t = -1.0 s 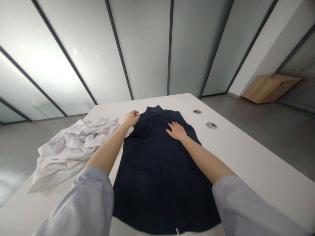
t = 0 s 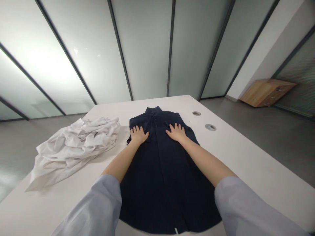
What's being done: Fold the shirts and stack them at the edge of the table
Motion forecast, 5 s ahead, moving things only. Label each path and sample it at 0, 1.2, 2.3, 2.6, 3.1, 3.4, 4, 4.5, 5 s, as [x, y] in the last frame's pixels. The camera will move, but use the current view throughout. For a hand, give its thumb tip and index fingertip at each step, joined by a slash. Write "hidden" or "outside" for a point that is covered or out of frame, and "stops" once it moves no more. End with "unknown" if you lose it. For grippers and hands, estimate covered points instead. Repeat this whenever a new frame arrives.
left hand: [148, 132]/[141, 127] [144, 131]/[143, 126] [143, 124]/[143, 122] [141, 124]/[142, 122] [144, 128]/[140, 124] [149, 132]/[143, 126] unknown
right hand: [166, 130]/[171, 124] [169, 128]/[169, 124] [171, 121]/[169, 119] [174, 120]/[171, 119] [166, 126]/[169, 122] [167, 125]/[170, 121] [166, 129]/[171, 126] [168, 123]/[170, 120] [162, 134]/[168, 128]

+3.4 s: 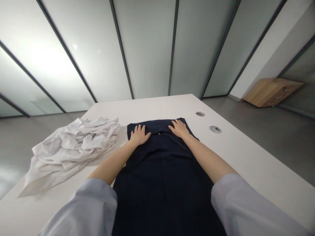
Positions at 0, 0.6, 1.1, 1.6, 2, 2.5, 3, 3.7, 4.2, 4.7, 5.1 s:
dark navy shirt: [162, 169] [163, 169] [161, 163] [162, 159] [161, 147] [161, 145] [163, 144] [163, 145] [162, 140] [162, 141] [162, 139]
right hand: [169, 126]/[172, 122] [168, 130]/[173, 127] [170, 124]/[172, 121] [164, 135]/[169, 128] [163, 127]/[168, 122] [173, 140]/[171, 137] [176, 150]/[174, 145] [174, 155]/[177, 157] [170, 159]/[171, 146] [162, 172]/[162, 160] [166, 169]/[159, 159]

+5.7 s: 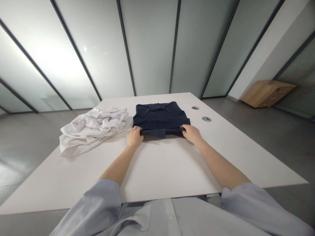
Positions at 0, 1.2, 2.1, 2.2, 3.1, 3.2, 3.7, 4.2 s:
dark navy shirt: [161, 120] [163, 125] [159, 122] [160, 124] [161, 132] [161, 130] stops
left hand: [141, 135]/[142, 130] [135, 136]/[137, 137] [153, 127]/[149, 122] [154, 129]/[150, 124] unknown
right hand: [183, 131]/[179, 129] [200, 134]/[192, 135] [165, 127]/[167, 121] [166, 129]/[168, 123] [184, 117]/[185, 118] [185, 116]/[185, 117] [188, 111]/[188, 110] [161, 122]/[163, 117]

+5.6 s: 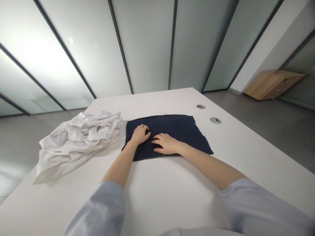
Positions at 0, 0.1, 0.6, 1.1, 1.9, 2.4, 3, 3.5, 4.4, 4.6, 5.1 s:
left hand: [149, 133]/[148, 131] [148, 133]/[147, 131] [147, 132]/[144, 129] [149, 129]/[147, 130] [152, 133]/[147, 126] [148, 128]/[145, 128] [144, 129]/[143, 125] [145, 130]/[144, 125] [146, 127]/[139, 117] [146, 124]/[140, 116] [144, 126]/[147, 123]
right hand: [154, 149]/[152, 143] [153, 149]/[152, 144] [153, 141]/[154, 133] [164, 127]/[166, 125] [170, 129]/[170, 124] [174, 127]/[171, 123] [178, 124]/[182, 122] [181, 123]/[181, 120] [181, 123]/[180, 118] [181, 123]/[179, 119] [182, 123]/[178, 122]

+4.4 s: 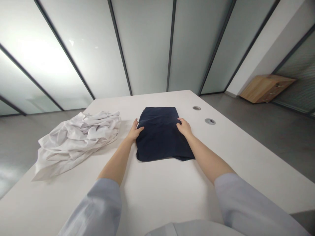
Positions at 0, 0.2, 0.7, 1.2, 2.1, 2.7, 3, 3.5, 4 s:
dark navy shirt: [160, 133] [161, 133] [161, 135] [162, 135] [160, 128] [156, 125] stops
left hand: [144, 127]/[137, 118] [144, 124]/[139, 116] [142, 126]/[145, 123] [146, 132]/[147, 124] [142, 118]/[141, 115] [139, 138]/[141, 131] [137, 140]/[141, 131] [138, 138]/[141, 133] [138, 132]/[140, 131]
right hand: [178, 124]/[177, 119] [177, 124]/[176, 120] [178, 123]/[175, 123] [179, 127]/[174, 122] [179, 110]/[177, 110] [179, 133]/[176, 132] [178, 135]/[173, 130] [178, 136]/[173, 132] [177, 132]/[174, 130]

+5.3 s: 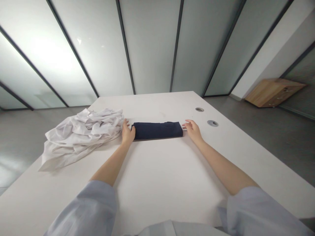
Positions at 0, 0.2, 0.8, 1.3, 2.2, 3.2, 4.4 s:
dark navy shirt: [157, 130] [157, 130] [158, 131] [157, 128] [157, 127] [213, 117] [215, 119]
left hand: [133, 127]/[127, 118] [139, 128]/[136, 118] [143, 139]/[145, 126] [138, 132]/[133, 124] [137, 130]/[132, 124] [137, 132]/[134, 126] [139, 134]/[138, 129]
right hand: [184, 123]/[183, 121] [183, 124]/[183, 120] [176, 132]/[174, 127] [176, 135]/[173, 125] [158, 136]/[155, 128] [207, 119]/[211, 115] [175, 131]/[174, 127]

